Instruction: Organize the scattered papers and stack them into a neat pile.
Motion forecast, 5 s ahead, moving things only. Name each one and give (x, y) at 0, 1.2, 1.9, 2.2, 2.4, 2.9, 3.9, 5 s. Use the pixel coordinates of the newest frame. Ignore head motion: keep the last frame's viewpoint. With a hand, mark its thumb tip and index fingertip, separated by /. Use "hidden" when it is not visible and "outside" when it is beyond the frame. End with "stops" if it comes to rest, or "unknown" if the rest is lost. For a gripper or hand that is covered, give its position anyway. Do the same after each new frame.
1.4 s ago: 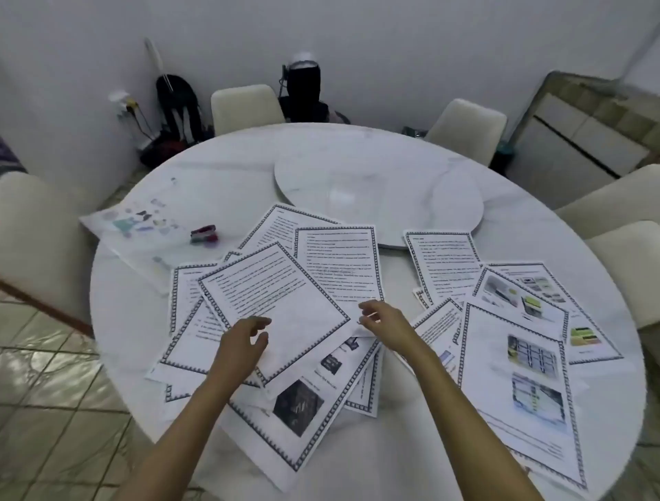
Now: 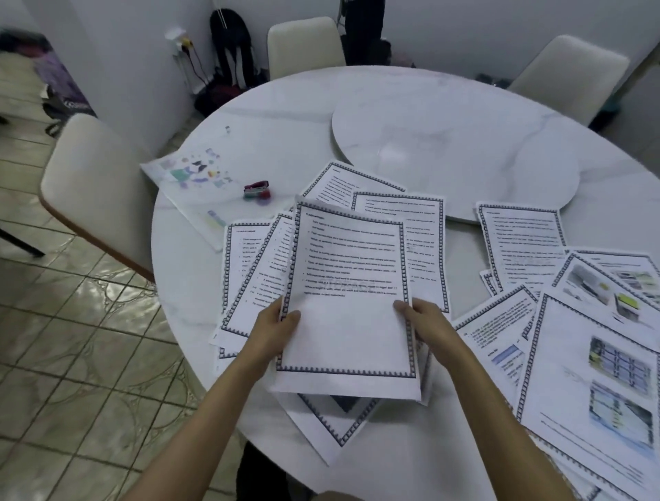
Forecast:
bordered text sheet topping the paper stack: (348, 297) (399, 299) (358, 275) (309, 275) (287, 293) (298, 269) (483, 309) (395, 308)
bordered sheet with bullet-point text: (263, 284) (293, 291) (254, 243) (229, 273) hidden hidden hidden hidden
bordered sheet with dense text: (412, 243) (412, 243) (412, 243) (412, 243) (412, 243) (412, 243) (382, 256) hidden
left hand: (296, 310)/(302, 300) (269, 263)/(256, 249) (211, 206)/(213, 204) (221, 235)/(226, 233) (237, 252)/(247, 257) (267, 234)/(273, 224) (348, 252)/(339, 250) (329, 288)/(331, 287)
right hand: (395, 300)/(391, 315) (451, 318)/(443, 333) (406, 293)/(396, 293) (360, 276)/(352, 290) (340, 289)/(334, 303) (356, 282)/(353, 284) (534, 324)/(528, 317) (443, 309)/(434, 305)

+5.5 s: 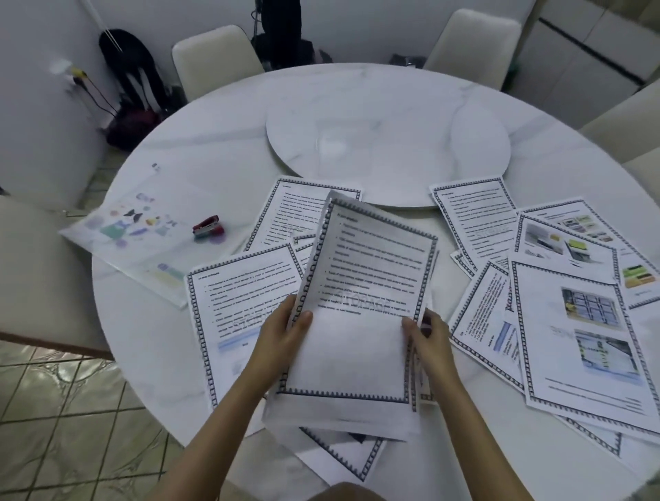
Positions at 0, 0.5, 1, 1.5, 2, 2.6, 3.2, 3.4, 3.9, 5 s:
bordered text sheet topping the paper stack: (359, 315) (364, 314) (462, 339) (462, 334) (408, 313) (339, 354) (322, 318) (343, 318) (390, 317) (359, 308)
sheet with memory card and USB photos: (340, 449) (340, 449) (335, 363) (342, 367) (295, 346) hidden hidden hidden hidden hidden
text sheet with blue and black pictures: (242, 320) (242, 320) (242, 320) (242, 320) (242, 320) (242, 320) (242, 320) (242, 320) (260, 338) (298, 388)
left hand: (312, 307)/(317, 294) (306, 301)/(311, 295) (302, 333)/(291, 312) (310, 323)/(305, 319) (271, 320)/(275, 316) (289, 325)/(288, 308) (278, 286)/(280, 272) (257, 305)/(259, 293) (199, 332)/(182, 325) (262, 330)/(266, 328)
right hand: (405, 314)/(408, 307) (417, 306)/(411, 299) (514, 337)/(512, 325) (513, 332)/(510, 318) (454, 318)/(443, 305) (379, 332)/(374, 330) (375, 316)/(364, 312) (392, 304)/(384, 305) (438, 304)/(428, 307) (407, 299)/(400, 290)

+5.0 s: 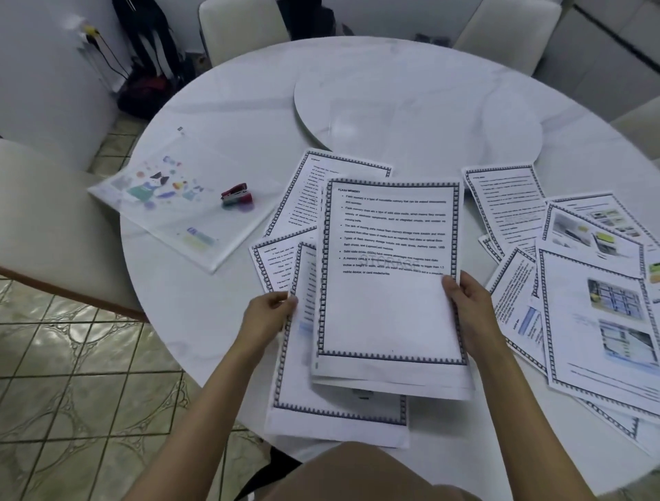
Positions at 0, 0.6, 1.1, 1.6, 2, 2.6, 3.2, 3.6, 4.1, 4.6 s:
bordered text sheet topping the paper stack: (392, 282) (380, 294) (358, 292) (372, 280) (378, 263) (471, 259) (499, 269) (567, 304) (633, 365) (590, 336)
text sheet with blue and black pictures: (325, 356) (354, 414) hidden hidden hidden hidden hidden hidden hidden hidden
sheet with hard disk diagram: (460, 287) (460, 287) (460, 287) (460, 287) (460, 287) (460, 287) (397, 305) (385, 297) (383, 301) (387, 277)
left hand: (295, 297)/(297, 297) (305, 273)/(318, 268) (316, 273)/(321, 259) (322, 268)/(329, 257) (346, 249)/(352, 237) (351, 350)/(354, 344) (331, 294)/(336, 276) (354, 258)/(361, 242) (368, 255)/(371, 243) (350, 248)/(351, 245)
right hand: (443, 276)/(435, 267) (433, 285)/(424, 279) (414, 290)/(412, 288) (414, 290)/(403, 285) (410, 290)/(394, 287) (518, 273)/(510, 280) (549, 284)/(542, 307) (606, 337)/(592, 340) outside (631, 378)/(619, 373)

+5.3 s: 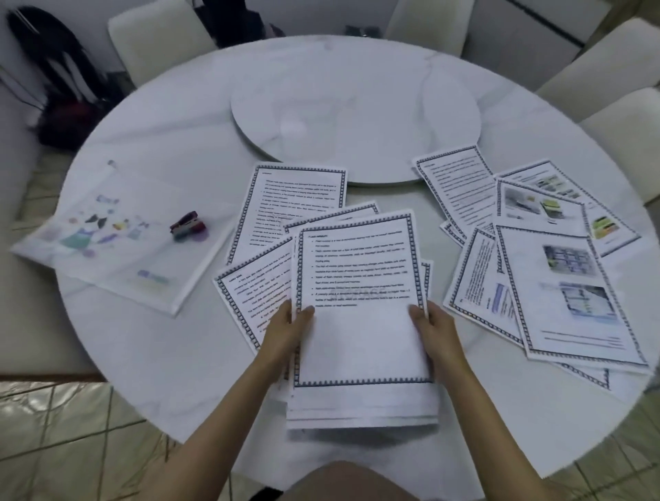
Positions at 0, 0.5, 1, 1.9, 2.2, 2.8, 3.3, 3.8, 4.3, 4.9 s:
bordered text sheet topping the paper stack: (361, 312) (363, 274) (374, 279) (409, 293) (406, 284) (330, 318) (336, 267) (344, 250) (406, 267) (472, 280)
bordered sheet with paragraphs and specifications: (263, 294) (263, 294) (263, 294) (322, 335) (313, 334) hidden hidden hidden hidden hidden
bordered sheet with a printed table: (335, 216) (335, 216) (335, 216) (335, 216) (335, 216) (335, 216) (335, 216) (335, 216) (335, 216) (375, 286)
left hand: (309, 302)/(311, 298) (314, 282)/(312, 263) (305, 287)/(307, 275) (287, 319)/(279, 309) (271, 310)/(282, 300) (287, 297)/(280, 275) (280, 260)/(279, 239) (285, 284)/(274, 270) (311, 297)/(305, 286) (324, 297)/(315, 293)
right hand: (410, 305)/(404, 303) (406, 282)/(403, 278) (418, 272)/(412, 258) (448, 291)/(449, 280) (448, 285)/(443, 272) (381, 304)/(376, 299) (387, 269)/(379, 260) (395, 270)/(396, 262) (456, 261)/(454, 252) (517, 283)/(514, 278)

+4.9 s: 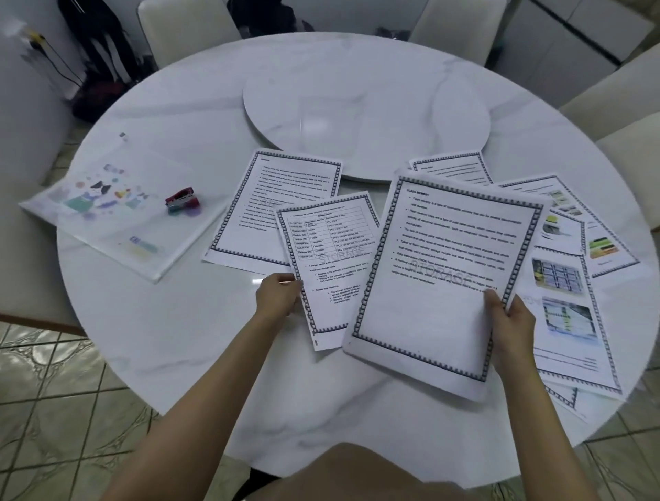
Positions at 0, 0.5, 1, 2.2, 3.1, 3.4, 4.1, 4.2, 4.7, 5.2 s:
bordered text sheet topping the paper stack: (445, 281) (464, 289) (422, 279) (370, 256) (360, 265) (367, 267) (378, 269) (377, 270) (346, 260) (292, 283)
bordered sheet with a printed table: (332, 269) (323, 253) (282, 244) (270, 218) (277, 222) (272, 239) (265, 236) (264, 236) (234, 263) (189, 261)
bordered sheet with text paragraphs: (273, 212) (273, 212) (273, 212) (273, 212) (269, 162) (254, 176) (270, 164) (274, 163) hidden hidden
left hand: (299, 281)/(292, 278) (272, 250)/(270, 248) (225, 240)/(223, 238) (236, 219)/(231, 208) (252, 226)/(242, 219) (249, 245)/(234, 224) (224, 236)/(224, 230) (222, 234)/(224, 230) (193, 251)/(191, 241) (235, 272)/(233, 259)
right hand: (488, 288)/(487, 284) (510, 293)/(507, 288) (464, 279)/(463, 273) (406, 254)/(408, 252) (398, 265)/(397, 264) (402, 267)/(403, 264) (411, 259)/(430, 269) (412, 261)/(435, 271) (389, 254)/(386, 254) (348, 272)/(340, 266)

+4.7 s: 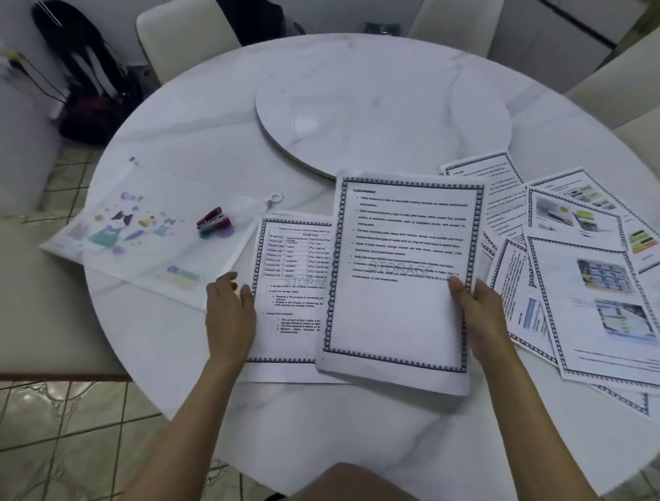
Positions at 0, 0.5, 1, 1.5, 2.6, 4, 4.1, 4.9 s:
bordered text sheet topping the paper stack: (402, 281) (351, 311) (356, 299) (352, 291) (162, 233) (375, 248) (374, 279) (457, 301)
bordered sheet with paragraphs and specifications: hidden hidden hidden (488, 296) (445, 321) hidden hidden (334, 314)
bordered sheet with a printed table: (294, 297) (261, 306) stops
left hand: (241, 285)/(235, 274) (291, 305)/(284, 290) (289, 307)/(286, 290) (284, 301)/(287, 284) (116, 295)/(117, 278) (290, 254)/(300, 236) (303, 276)/(310, 258) (403, 279)/(405, 266)
right hand: (451, 273)/(445, 273) (408, 295)/(400, 289) (429, 284)/(424, 287) (454, 272)/(451, 278) (479, 292)/(472, 287) unknown

